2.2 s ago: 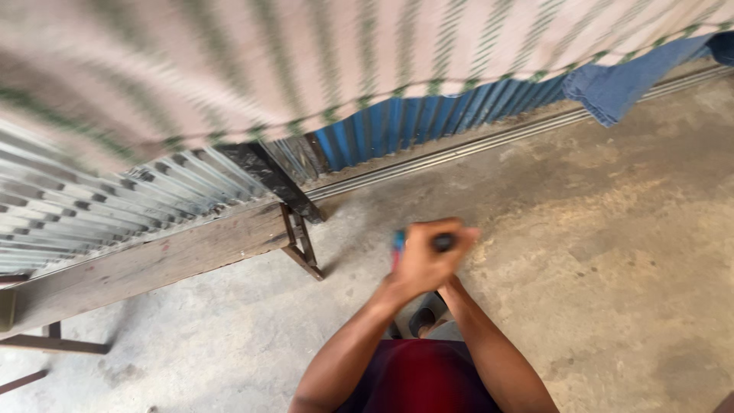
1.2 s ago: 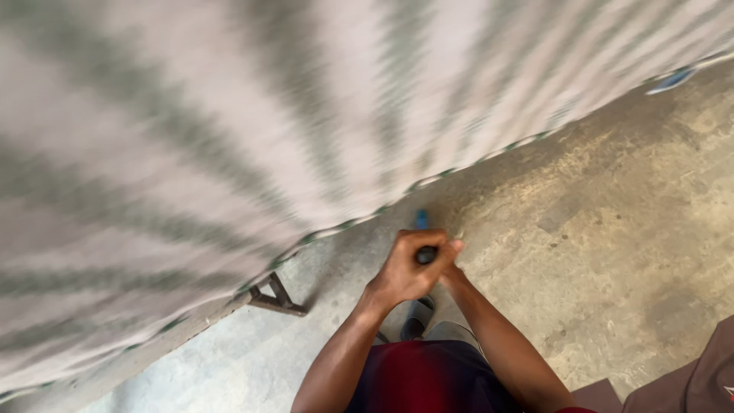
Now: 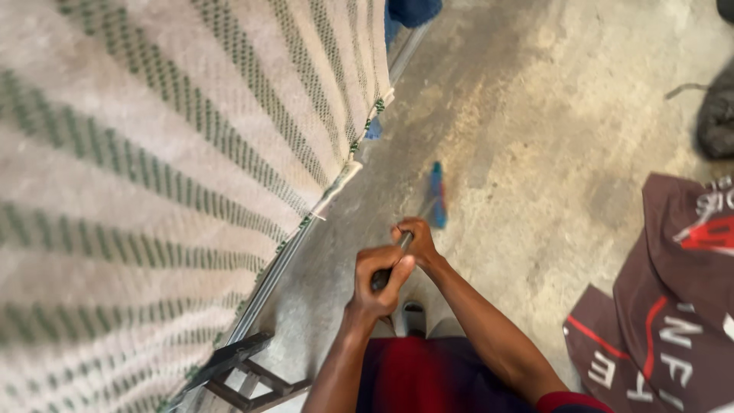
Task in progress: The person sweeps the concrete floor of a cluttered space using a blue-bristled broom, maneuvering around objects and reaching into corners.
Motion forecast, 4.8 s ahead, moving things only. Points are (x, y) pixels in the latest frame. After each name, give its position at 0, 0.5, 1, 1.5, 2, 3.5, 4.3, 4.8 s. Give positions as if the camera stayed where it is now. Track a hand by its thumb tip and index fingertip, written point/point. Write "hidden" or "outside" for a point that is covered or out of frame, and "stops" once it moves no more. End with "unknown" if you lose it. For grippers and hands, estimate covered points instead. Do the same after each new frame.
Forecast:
blue-bristled broom with grey handle: (413, 227) (385, 243) (455, 200) (477, 244) (542, 177) (553, 171) (543, 224) (611, 157)
left hand: (409, 257)/(393, 277) (445, 256)/(421, 261) (459, 242)/(432, 253) (546, 229)/(513, 229) (580, 260)/(553, 256) (616, 153)/(587, 151) (609, 162)/(580, 159) (624, 238)/(605, 215)
right hand: (390, 232)/(404, 239) (373, 245)/(366, 250) (430, 207)/(438, 213) (455, 226)/(451, 226) (501, 194)/(506, 203) (528, 171)/(531, 175) (518, 224)/(514, 229) (571, 174)/(562, 188)

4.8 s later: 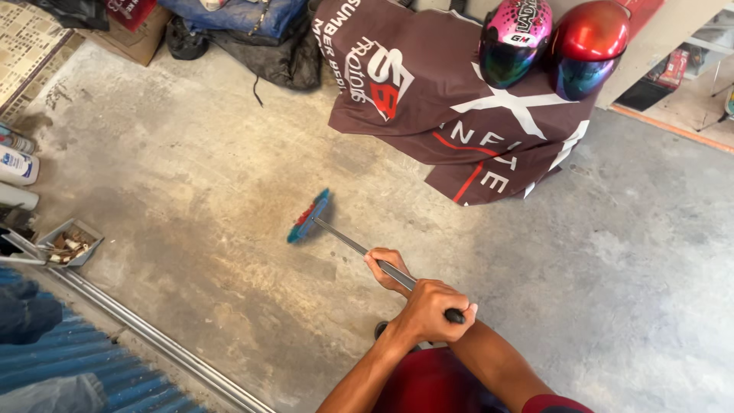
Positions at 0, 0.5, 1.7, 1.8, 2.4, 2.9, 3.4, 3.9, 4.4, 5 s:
blue-bristled broom with grey handle: (364, 250) (479, 239) (489, 193) (466, 184) (413, 140) (390, 134) (386, 138) (347, 107) (358, 104) (289, 57)
left hand: (476, 302)/(451, 314) (422, 221)/(416, 245) (464, 156)/(454, 176) (483, 152)/(467, 172) (428, 110)/(412, 133) (394, 96)/(377, 117) (354, 72)/(349, 100) (379, 59)/(363, 79) (302, 47)/(308, 72) (357, 11)/(349, 33)
right hand: (363, 257)/(377, 267) (436, 242)/(451, 248) (454, 203)/(464, 207) (439, 196)/(448, 197) (408, 174)/(408, 162) (384, 155)/(383, 155) (383, 169)/(385, 171) (351, 141)/(355, 137) (355, 142)/(363, 139) (301, 91)/(311, 93)

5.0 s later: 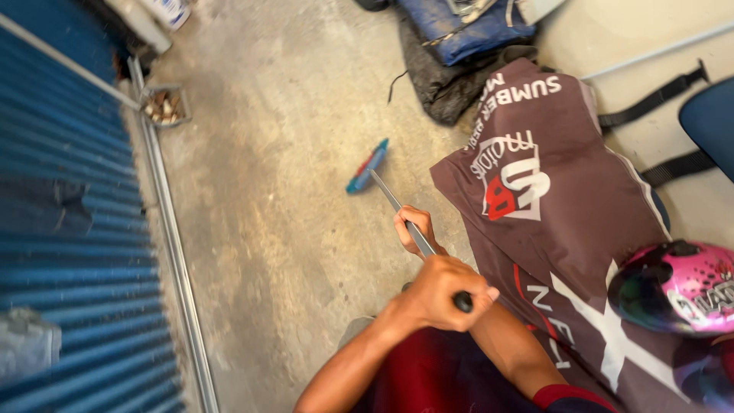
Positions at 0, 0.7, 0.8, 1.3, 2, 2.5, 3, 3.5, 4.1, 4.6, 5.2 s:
blue-bristled broom with grey handle: (401, 211) (365, 225) (348, 229) (317, 344) outside (244, 393) outside outside (242, 408) (219, 358) outside
left hand: (492, 293)/(463, 302) (438, 282)/(420, 296) (426, 291)/(403, 303) (316, 349)/(296, 370) outside outside outside outside (193, 300)/(207, 319) (166, 397)/outside (138, 394)/outside
right hand: (397, 218)/(405, 226) (369, 225)/(377, 231) (354, 236)/(358, 236) (331, 312)/(342, 318) outside/(245, 411) (258, 362)/(278, 360) outside/(239, 407) outside (252, 376)/(273, 375) (249, 345)/(264, 331) outside

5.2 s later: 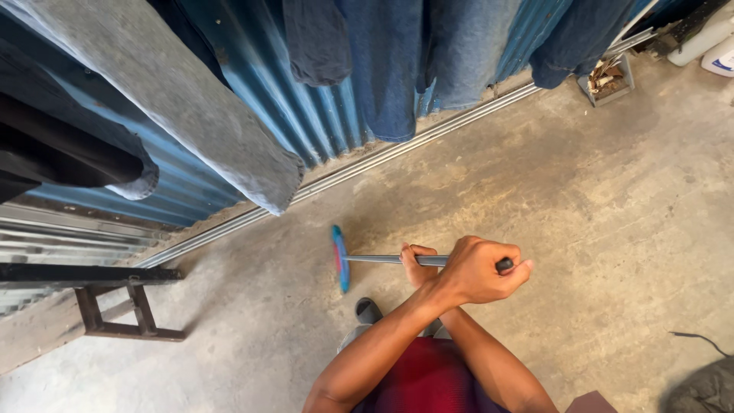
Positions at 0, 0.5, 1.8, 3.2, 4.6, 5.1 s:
blue-bristled broom with grey handle: (400, 259) (381, 238) (384, 185) (457, 117) (528, 167) (581, 148)
left hand: (530, 264)/(505, 277) (373, 232)/(349, 254) (503, 169)/(475, 176) (502, 97)/(469, 102) (596, 160)/(565, 142) (603, 183)/(579, 159)
right hand: (403, 243)/(402, 262) (370, 233)/(388, 246) (385, 179)/(384, 198) (434, 145)/(434, 153) (494, 160)/(491, 171) (536, 157)/(536, 170)

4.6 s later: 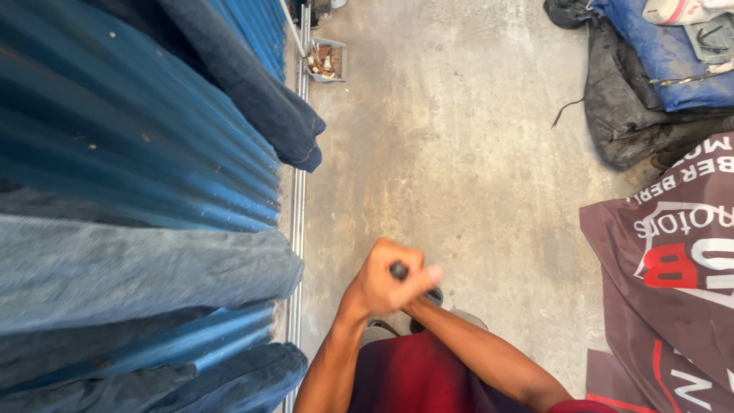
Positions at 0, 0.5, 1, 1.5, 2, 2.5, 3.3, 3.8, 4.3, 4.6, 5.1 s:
blue-bristled broom with grey handle: (397, 278) (401, 216) (402, 262) (420, 210) (403, 213) (404, 206) (472, 251) (518, 319) (551, 270) (552, 276) (548, 160)
left hand: (435, 272)/(403, 288) (460, 275)/(425, 280) (440, 226)/(419, 247) (460, 239)/(443, 266) (411, 206)/(388, 216) (344, 154)/(328, 169) (493, 357)/(456, 333) (562, 351)/(534, 348) (617, 378)/(578, 364) (577, 218)/(548, 233) (619, 201)/(569, 194)
right hand: (367, 271)/(376, 276) (381, 226)/(394, 233) (374, 264)/(389, 272) (392, 227)/(406, 233) (382, 220)/(393, 228) (384, 210)/(387, 212) (437, 239)/(440, 258) (478, 296)/(484, 309) (503, 259)/(504, 276) (510, 263)/(512, 277) (507, 178)/(519, 180)

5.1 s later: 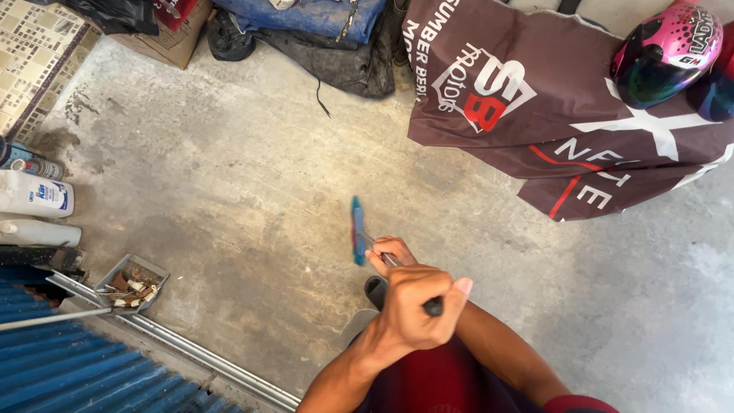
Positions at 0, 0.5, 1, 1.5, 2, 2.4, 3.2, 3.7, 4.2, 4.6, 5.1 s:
blue-bristled broom with grey handle: (380, 250) (389, 247) (405, 204) (448, 148) (519, 141) (505, 120) (471, 73) (431, 65) (378, 29) (382, 26) (338, 14)
left hand: (464, 281)/(434, 305) (378, 239)/(377, 262) (416, 206)/(401, 228) (533, 143)/(512, 166) (515, 86)/(503, 114) (595, 88)/(565, 107) (508, 30)/(481, 53) outside/(424, 13) outside outside outside
right hand: (371, 262)/(378, 254) (374, 249)/(381, 250) (386, 218)/(393, 214) (421, 179)/(428, 176) (471, 172)/(471, 171) (459, 149)/(468, 149) (441, 109)/(448, 104) (407, 116)/(420, 113) (368, 76)/(376, 79) (376, 84)/(382, 81) (335, 66)/(349, 65)

